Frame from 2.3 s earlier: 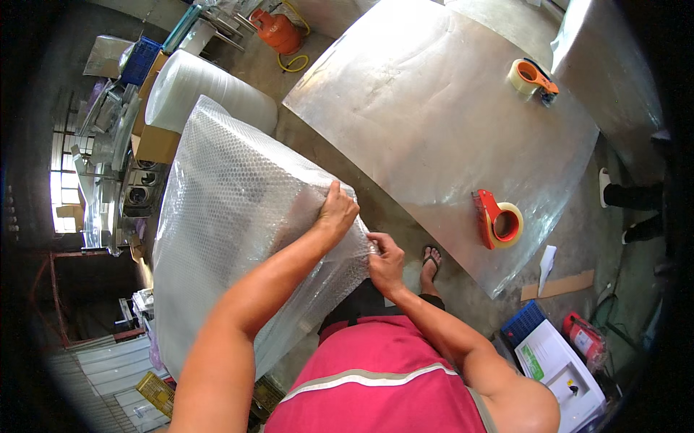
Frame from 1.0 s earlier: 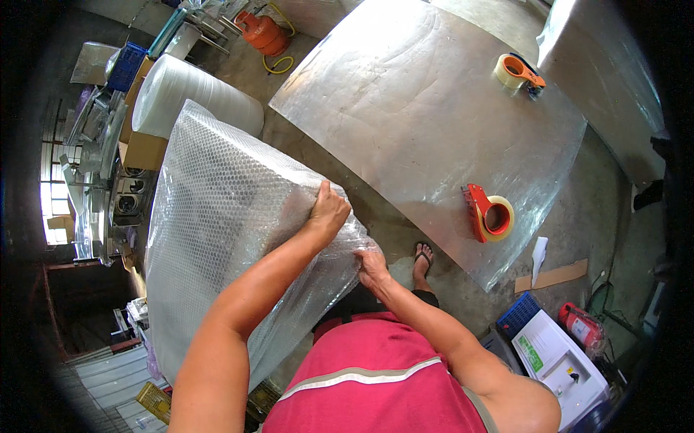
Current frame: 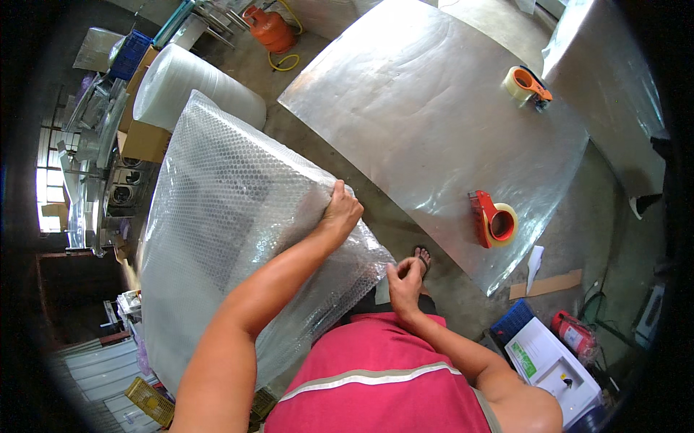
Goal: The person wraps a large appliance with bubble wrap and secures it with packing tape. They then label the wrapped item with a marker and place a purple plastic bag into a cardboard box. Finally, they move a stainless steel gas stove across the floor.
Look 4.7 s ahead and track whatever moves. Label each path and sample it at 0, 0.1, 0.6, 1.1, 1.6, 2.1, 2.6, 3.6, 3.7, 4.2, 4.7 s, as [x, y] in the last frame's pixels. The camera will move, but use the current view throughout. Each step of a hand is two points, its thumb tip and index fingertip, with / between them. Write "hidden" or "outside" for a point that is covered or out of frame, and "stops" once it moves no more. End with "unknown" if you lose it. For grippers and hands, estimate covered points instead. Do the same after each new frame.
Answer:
red tape dispenser: [492, 221] [492, 221] [492, 221] [492, 221] [492, 221] [488, 210] [477, 202] [308, 212] [310, 208] [373, 233] [367, 222]
bubble wrap sheet: [239, 222] [240, 223] [226, 230] [213, 259] [203, 288] [217, 253] [213, 263] [207, 276] [206, 273] [211, 238] [213, 220]
left hand: [350, 209]/[345, 211] [351, 210]/[345, 211] [372, 208]/[377, 197] [319, 214]/[302, 181] [324, 201]/[303, 180] [327, 215]/[296, 186] [331, 214]/[304, 187] [317, 206]/[307, 193] [317, 207]/[306, 194] [319, 220]/[299, 185] [319, 221]/[293, 197]
right hand: [384, 267]/[393, 261] [382, 253]/[396, 240] [355, 223]/[358, 224] [347, 207]/[352, 206] [346, 188]/[343, 190] [486, 211]/[503, 191] [494, 207]/[492, 179] [331, 218]/[336, 160] [336, 218]/[336, 160] [378, 247]/[383, 219] [374, 231]/[377, 213]

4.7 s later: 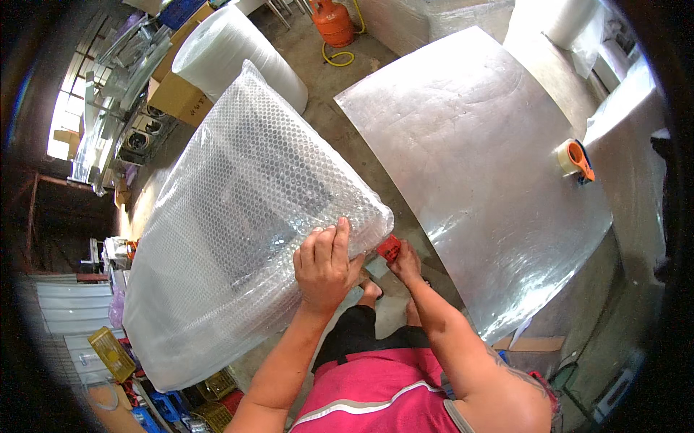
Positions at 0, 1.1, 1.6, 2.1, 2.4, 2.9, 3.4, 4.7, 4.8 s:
red tape dispenser: [388, 250] [425, 314] [428, 307] [323, 378] [252, 404] [231, 416] [238, 410] [240, 364] [238, 370]
bubble wrap sheet: [244, 222] [238, 223] [244, 237] [244, 237] [244, 237] [244, 237] [244, 237] [239, 241] [240, 245]
left hand: [359, 251]/[342, 222] [390, 234]/[372, 227] [406, 310]/[407, 285] [313, 354]/[320, 338] [255, 385]/[261, 382] [187, 369]/[188, 365] [225, 360]/[218, 350] [226, 352]/[224, 350] [227, 361]/[225, 357]
right hand: [391, 259]/[400, 243] [421, 334]/[433, 322] [426, 319]/[438, 303] [351, 368]/[349, 352] [289, 394]/[278, 386] [260, 408]/[251, 405] [262, 405]/[260, 400] [263, 361]/[273, 351] [262, 367]/[272, 356]

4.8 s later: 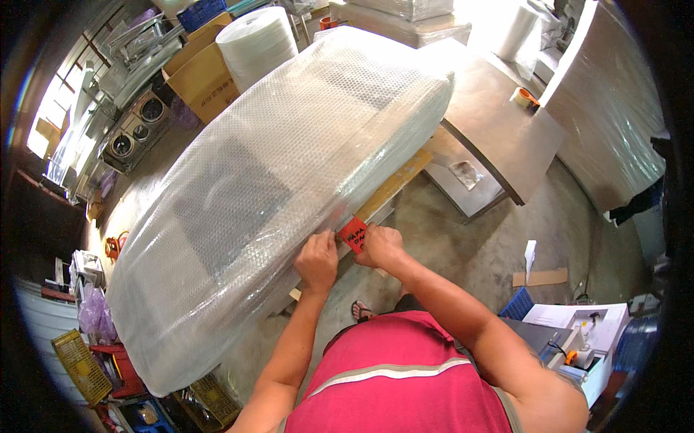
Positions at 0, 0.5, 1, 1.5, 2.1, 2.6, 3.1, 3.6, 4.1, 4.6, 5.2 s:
red tape dispenser: [355, 235] [395, 252] [392, 307] [347, 366] [280, 390] [272, 383] [269, 383] [260, 360] [245, 345] [281, 346] [314, 373]
bubble wrap sheet: [276, 195] [280, 197] [244, 216] [244, 216] [244, 216] [244, 216] [243, 233] [238, 231] [243, 234] [242, 228] [235, 242]
left hand: [332, 237]/[328, 234] [359, 211]/[346, 207] [354, 293]/[365, 294] [319, 364]/[326, 362] [180, 352]/[177, 346] [192, 324]/[177, 313] [224, 362]/[218, 360] [211, 349]/[209, 351] [214, 356]/[211, 353] [224, 347]/[226, 336] [232, 358]/[229, 344]
right hand: [363, 256]/[374, 237] [394, 266]/[403, 255] [396, 330]/[401, 299] [358, 383]/[346, 362] [276, 408]/[267, 392] [261, 404]/[259, 387] [262, 403]/[260, 384] [260, 379]/[260, 359] [247, 369]/[252, 351] [269, 367]/[281, 359] [299, 396]/[319, 379]

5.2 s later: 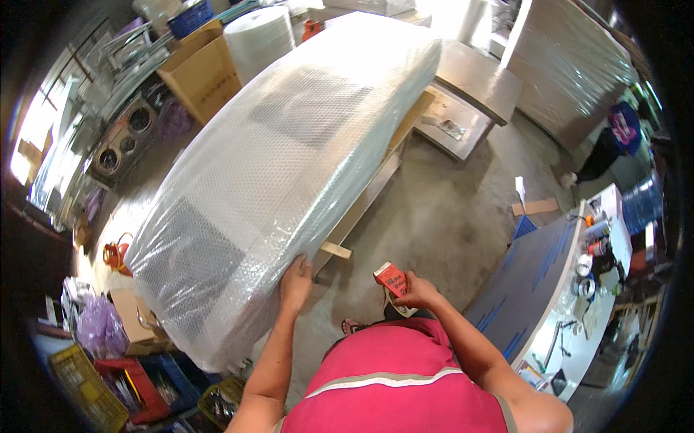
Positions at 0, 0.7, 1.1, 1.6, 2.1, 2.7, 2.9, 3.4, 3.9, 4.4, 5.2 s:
red tape dispenser: [394, 285] [378, 168] [284, 139] [255, 169] [234, 191] [240, 200] stops
bubble wrap sheet: [282, 179] [263, 195] [263, 195] [263, 195] [263, 195] [230, 185] [209, 178] [240, 178] [211, 169] [186, 154] [171, 206]
left hand: [322, 264]/[311, 254] [302, 332]/[296, 330] [279, 374]/[275, 362] [184, 360]/[185, 355] [125, 266]/[124, 261] [149, 228]/[154, 234] [151, 217]/[157, 222] [201, 161]/[217, 168] [193, 141]/[196, 161] [124, 135]/[111, 127] [100, 160]/[89, 172]
right hand: [395, 304]/[406, 281] [370, 186]/[376, 155] [256, 179]/[274, 137] [234, 192]/[232, 170] [184, 208]/[184, 183] [120, 229]/[121, 222] [117, 221]/[120, 216] [148, 208]/[155, 206] [135, 207]/[130, 218] [124, 203]/[113, 211] [164, 240]/[153, 253]

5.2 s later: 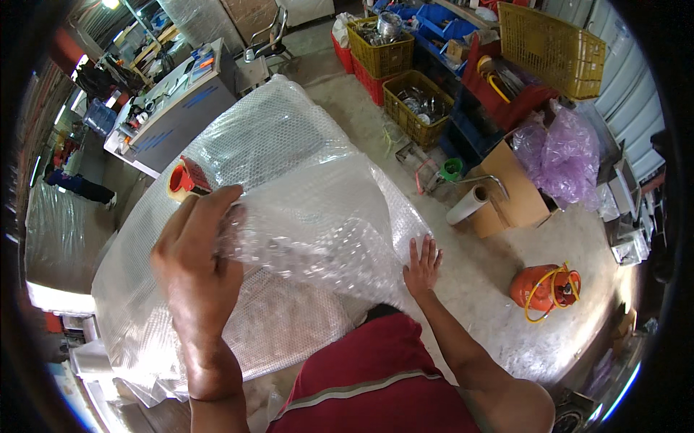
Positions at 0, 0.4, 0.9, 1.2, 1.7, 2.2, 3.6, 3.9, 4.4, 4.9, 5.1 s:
bubble wrap sheet: [276, 233] [279, 232] [264, 249] [280, 220] [268, 226] [266, 222] [239, 211] [236, 208] [224, 207] [213, 209] [214, 209]
left hand: [220, 242]/[228, 198] [256, 218]/[269, 159] [374, 352]/[398, 337] [353, 230]/[385, 209] [356, 211]/[368, 202] [358, 215]/[364, 206] [346, 261]/[354, 245] [332, 222]/[336, 216] [333, 219]/[331, 214] [335, 196]/[326, 193] [337, 194]/[327, 195]
right hand: [408, 264]/[415, 237] [414, 234]/[420, 217] [295, 286]/[298, 262] [298, 290]/[304, 266] [325, 289]/[336, 259] [371, 291]/[389, 268] [353, 211]/[351, 209] [364, 213]/[362, 211] [359, 210]/[353, 199] [351, 196]/[355, 188] [350, 197]/[355, 185]

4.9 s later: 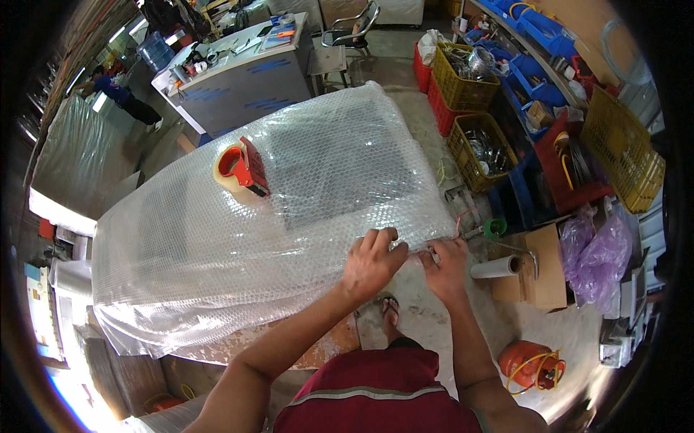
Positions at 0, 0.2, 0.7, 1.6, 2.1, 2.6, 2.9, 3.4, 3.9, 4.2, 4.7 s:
red tape dispenser: [241, 168] [241, 168] [238, 169] [396, 103] [384, 116] [380, 115] [388, 117] [379, 123] [386, 109] [391, 103] [434, 283]
bubble wrap sheet: [271, 222] [271, 221] [211, 239] [215, 222] [257, 163] [257, 163] [257, 163] [257, 163] [257, 163] [280, 214] [273, 257]
left hand: [411, 254]/[402, 247] [409, 248]/[397, 243] [403, 228]/[404, 214] [406, 241]/[399, 234] [342, 143]/[343, 144] [358, 96]/[350, 75] [348, 52]/[342, 57] [351, 99]/[344, 108] [362, 182]/[359, 172] [391, 283]/[398, 252] [391, 272]/[398, 241]
right hand: [421, 252]/[427, 246] [419, 253]/[429, 243] [237, 169]/[226, 152] [417, 99]/[411, 89] [366, 131]/[397, 95] [362, 130]/[397, 96] [363, 128]/[400, 98] [361, 131]/[389, 111] [376, 117]/[402, 104] [379, 113]/[397, 102] [421, 318]/[450, 289]

